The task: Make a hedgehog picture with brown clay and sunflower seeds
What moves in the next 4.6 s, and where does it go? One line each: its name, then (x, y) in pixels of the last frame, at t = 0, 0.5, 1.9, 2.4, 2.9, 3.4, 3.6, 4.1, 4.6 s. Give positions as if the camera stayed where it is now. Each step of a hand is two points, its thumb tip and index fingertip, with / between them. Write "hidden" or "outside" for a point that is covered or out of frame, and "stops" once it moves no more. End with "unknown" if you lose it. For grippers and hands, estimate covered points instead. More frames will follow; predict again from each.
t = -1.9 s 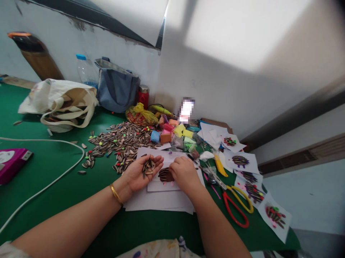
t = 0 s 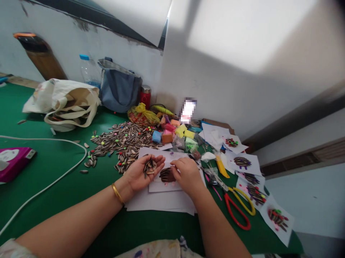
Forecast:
striped sunflower seed: hidden hidden (176, 169) (171, 171) (169, 172) hidden hidden hidden hidden
right hand: (172, 167)/(170, 166) (151, 179)/(150, 175) (181, 168)/(178, 169) (173, 173)/(172, 175) (171, 172)/(170, 174) (170, 172)/(169, 174) (170, 172)/(170, 175) (172, 173)/(170, 175) (161, 175)/(158, 174)

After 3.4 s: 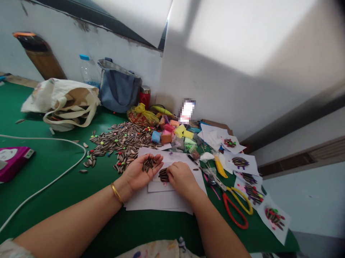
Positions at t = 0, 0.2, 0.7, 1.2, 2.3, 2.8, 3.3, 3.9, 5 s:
handful of sunflower seeds: (149, 164) (149, 164) (149, 164) (150, 165) (151, 166) (152, 172) (154, 174) (154, 175) (148, 165)
striped sunflower seed: hidden hidden hidden hidden (158, 168) (163, 168) (164, 166) (164, 167) (170, 175)
left hand: (151, 157)/(151, 156) (151, 157)/(151, 156) (151, 157)/(150, 156) (153, 157)/(152, 157) (154, 157)/(154, 160) (160, 163)/(157, 169) (163, 164)/(162, 169) (164, 165)/(160, 168) (153, 156)/(152, 158)
right hand: (169, 172)/(168, 174) (170, 172)/(169, 174) (171, 173)/(169, 175) (160, 175)/(157, 174) (164, 172)/(160, 170) (169, 170)/(165, 170) (169, 168)/(165, 169) (168, 169)/(166, 171) (174, 176)/(173, 179)

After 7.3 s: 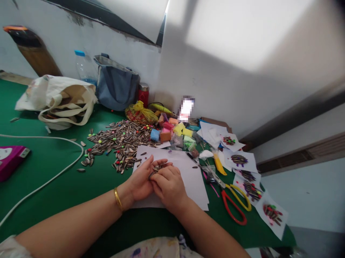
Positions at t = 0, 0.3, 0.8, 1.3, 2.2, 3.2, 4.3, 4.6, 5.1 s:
handful of sunflower seeds: (155, 170) (156, 172) (156, 179) (155, 174) (146, 163) (146, 163) (146, 163) (154, 168) (158, 169)
striped sunflower seed: hidden hidden (166, 169) (166, 168) (168, 176) (167, 177) hidden hidden hidden
left hand: (155, 156)/(166, 161) (162, 163)/(166, 163) (167, 167)/(164, 172) (164, 163)/(160, 167) (150, 153)/(148, 155) (150, 153)/(149, 155) (150, 153)/(150, 155) (156, 158)/(158, 158) (162, 162)/(165, 163)
right hand: (153, 180)/(151, 179) (165, 174)/(160, 174) (168, 171)/(168, 170) (171, 169)/(171, 172) (172, 176)/(171, 178) (169, 176)/(170, 178) (170, 174)/(171, 176) (159, 179)/(156, 175) (156, 179)/(154, 175)

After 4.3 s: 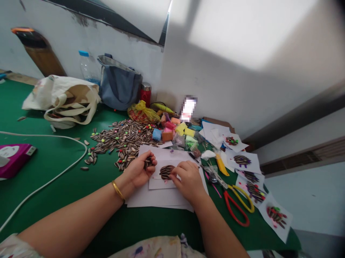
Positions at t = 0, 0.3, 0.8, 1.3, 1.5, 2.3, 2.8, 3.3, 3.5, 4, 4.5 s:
handful of sunflower seeds: (148, 162) (156, 167) (159, 168) (158, 173) (159, 171) (158, 175) (151, 170) (151, 167) (151, 167) (151, 167) (154, 164)
striped sunflower seed: hidden hidden hidden hidden hidden (166, 167) (176, 163) (173, 165) (172, 165) (172, 166) hidden
left hand: (152, 152)/(152, 155) (158, 157)/(160, 157) (163, 162)/(166, 162) (163, 162)/(166, 163) (163, 162)/(166, 162) (167, 166)/(163, 169) (160, 159)/(157, 160) (158, 157)/(155, 158) (158, 157)/(155, 158) (158, 157)/(155, 158) (152, 153)/(158, 155)
right hand: (171, 174)/(173, 175) (160, 178)/(158, 174) (158, 178)/(156, 174) (165, 176)/(159, 168) (168, 174)/(163, 169) (170, 170)/(168, 168) (180, 163)/(178, 165) (176, 164)/(174, 166) (175, 165)/(173, 166) (175, 165)/(173, 167) (175, 165)/(172, 163)

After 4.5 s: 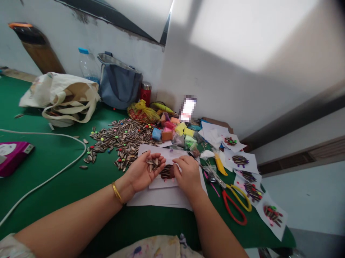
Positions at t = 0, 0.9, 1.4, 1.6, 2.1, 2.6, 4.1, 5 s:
handful of sunflower seeds: (154, 163) (159, 176) (156, 173) (156, 173) (152, 166) (153, 166) (157, 167) (161, 171)
striped sunflower seed: hidden (167, 165) (167, 165) (167, 165) (176, 167) (173, 167) hidden hidden
left hand: (152, 152)/(158, 154) (167, 165)/(168, 168) (167, 166)/(164, 165) (167, 167)/(165, 165) (160, 158)/(159, 157) (160, 158)/(159, 157) (154, 152)/(167, 156) (159, 157)/(169, 162)
right hand: (175, 165)/(171, 162) (171, 166)/(167, 165) (170, 167)/(167, 168) (170, 168)/(167, 169) (180, 167)/(178, 168) (176, 166)/(174, 168) (163, 172)/(161, 167) (170, 167)/(164, 162)

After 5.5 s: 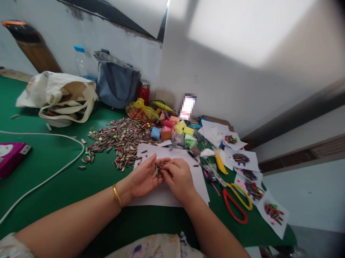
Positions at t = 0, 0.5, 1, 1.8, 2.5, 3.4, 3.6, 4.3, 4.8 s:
handful of sunflower seeds: (159, 169) (157, 173) (154, 170) (152, 165) (153, 164) (157, 167) (157, 169) (150, 165) (150, 165)
striped sunflower seed: hidden (166, 165) (174, 164) (172, 168) (172, 168) hidden hidden hidden hidden
striped sunflower seed: hidden hidden hidden hidden hidden hidden (163, 166) (175, 169) (171, 171)
left hand: (158, 155)/(169, 159) (166, 163)/(164, 169) (163, 160)/(162, 163) (157, 156)/(158, 157) (156, 155)/(158, 157) (154, 152)/(168, 157) (160, 156)/(164, 161) (157, 155)/(154, 158) (156, 154)/(154, 158)
right hand: (164, 170)/(162, 170) (171, 166)/(169, 169) (178, 164)/(176, 167) (174, 167)/(174, 170) (173, 167)/(174, 170) (160, 173)/(158, 173) (166, 169)/(164, 169) (179, 167)/(177, 170) (174, 170)/(173, 172)

